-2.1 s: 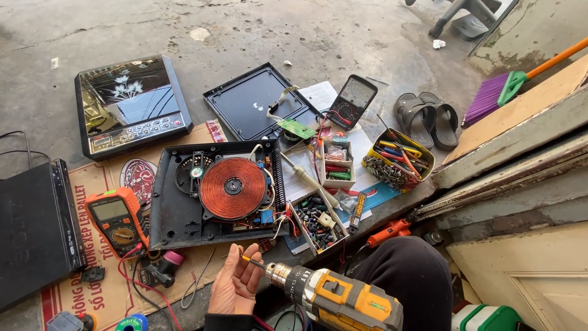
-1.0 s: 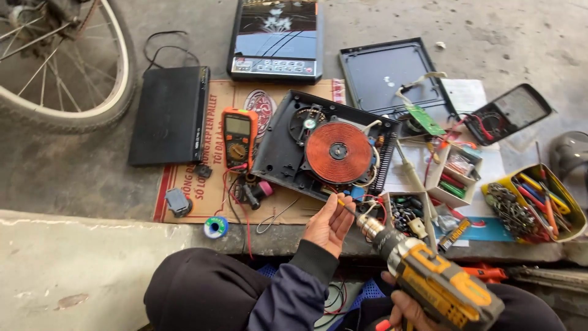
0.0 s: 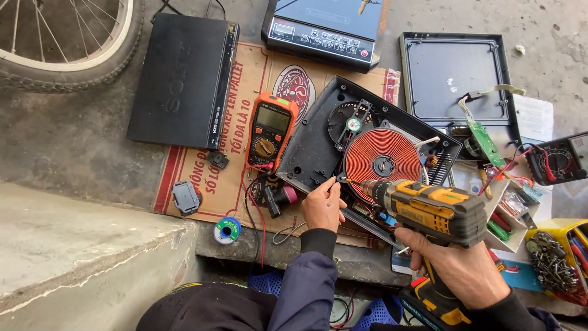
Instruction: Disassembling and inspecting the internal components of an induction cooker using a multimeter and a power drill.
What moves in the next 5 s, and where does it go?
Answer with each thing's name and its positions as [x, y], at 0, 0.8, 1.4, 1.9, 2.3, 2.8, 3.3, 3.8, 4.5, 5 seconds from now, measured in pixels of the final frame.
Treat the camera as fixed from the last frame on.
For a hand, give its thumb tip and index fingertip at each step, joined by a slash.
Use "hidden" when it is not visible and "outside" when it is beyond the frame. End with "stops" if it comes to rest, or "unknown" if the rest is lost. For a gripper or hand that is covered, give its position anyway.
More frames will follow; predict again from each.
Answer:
yellow and black cordless drill: [434, 213] [400, 182] [401, 163] [398, 163] [391, 165] outside outside outside outside outside
left hand: [336, 186]/[336, 179] [338, 185]/[338, 178] [339, 184]/[336, 175] [339, 184]/[335, 174] [338, 184]/[335, 174] [334, 180]/[335, 173] [479, 254]/[481, 249] [516, 264]/[516, 259] [526, 248]/[518, 241] [530, 247]/[522, 241]
right hand: [404, 235]/[403, 223] [385, 218]/[380, 184] [382, 196]/[382, 178] [386, 195]/[384, 172] [382, 195]/[387, 168] [556, 269]/[551, 227] outside outside outside outside

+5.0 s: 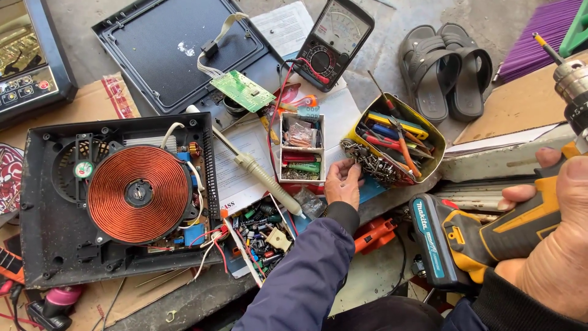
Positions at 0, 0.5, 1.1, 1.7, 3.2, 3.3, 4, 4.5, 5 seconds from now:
yellow and black cordless drill: [542, 202] [573, 175] outside outside outside outside outside outside outside
left hand: [357, 166]/[353, 162] [354, 161]/[354, 163] [359, 162]/[359, 161] [360, 165]/[358, 160] [347, 152]/[348, 151] [344, 149]/[348, 153] [343, 146]/[345, 151] [338, 145]/[346, 150] [345, 146]/[347, 151]
right hand: [570, 165]/[586, 152] [569, 165]/[587, 152] [563, 159]/outside [557, 160]/outside [573, 162]/outside [572, 163]/outside [568, 164]/outside [561, 165]/outside [562, 163]/outside

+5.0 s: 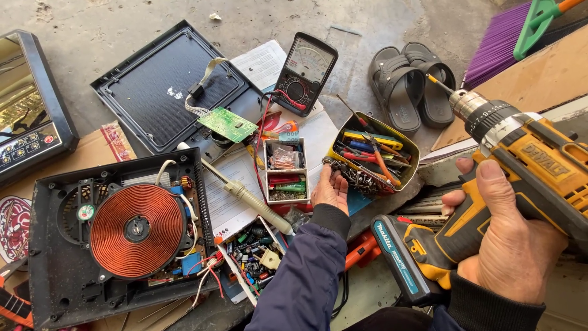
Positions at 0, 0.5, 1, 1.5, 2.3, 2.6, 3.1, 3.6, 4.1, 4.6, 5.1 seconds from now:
yellow and black cordless drill: [530, 170] [529, 169] [532, 173] [395, 255] outside outside outside outside [280, 303] [267, 278] [260, 273]
left hand: [324, 166]/[328, 170] [325, 168]/[328, 170] [328, 194]/[333, 189] [174, 283]/[184, 268] outside outside outside outside [197, 288]/[205, 279] [191, 284]/[181, 263] [191, 282]/[182, 260]
right hand: [484, 167]/[525, 146] [482, 166]/[518, 145] [488, 172]/[526, 145] [361, 274]/[373, 215] outside outside outside outside outside/[261, 304] [246, 320]/[253, 294] [239, 311]/[248, 282]

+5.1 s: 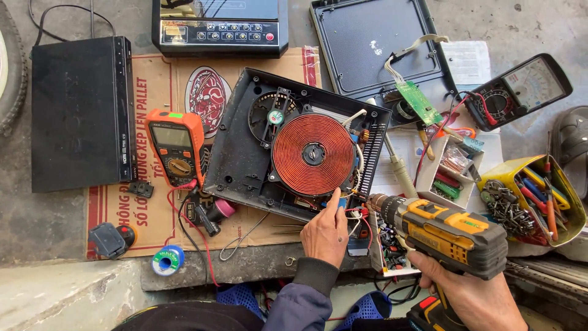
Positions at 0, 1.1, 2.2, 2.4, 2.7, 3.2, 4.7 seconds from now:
yellow and black cordless drill: [447, 237] [422, 193] outside outside outside outside [395, 83]
left hand: [340, 211]/[335, 189] [291, 211]/[291, 199] [304, 239]/[312, 223] [308, 246]/[319, 231] [304, 244]/[316, 226] [307, 241]/[313, 222] [287, 203]/[306, 231]
right hand: [413, 258]/[416, 238] [400, 229]/[405, 197] outside outside outside outside [370, 120]/[371, 110]

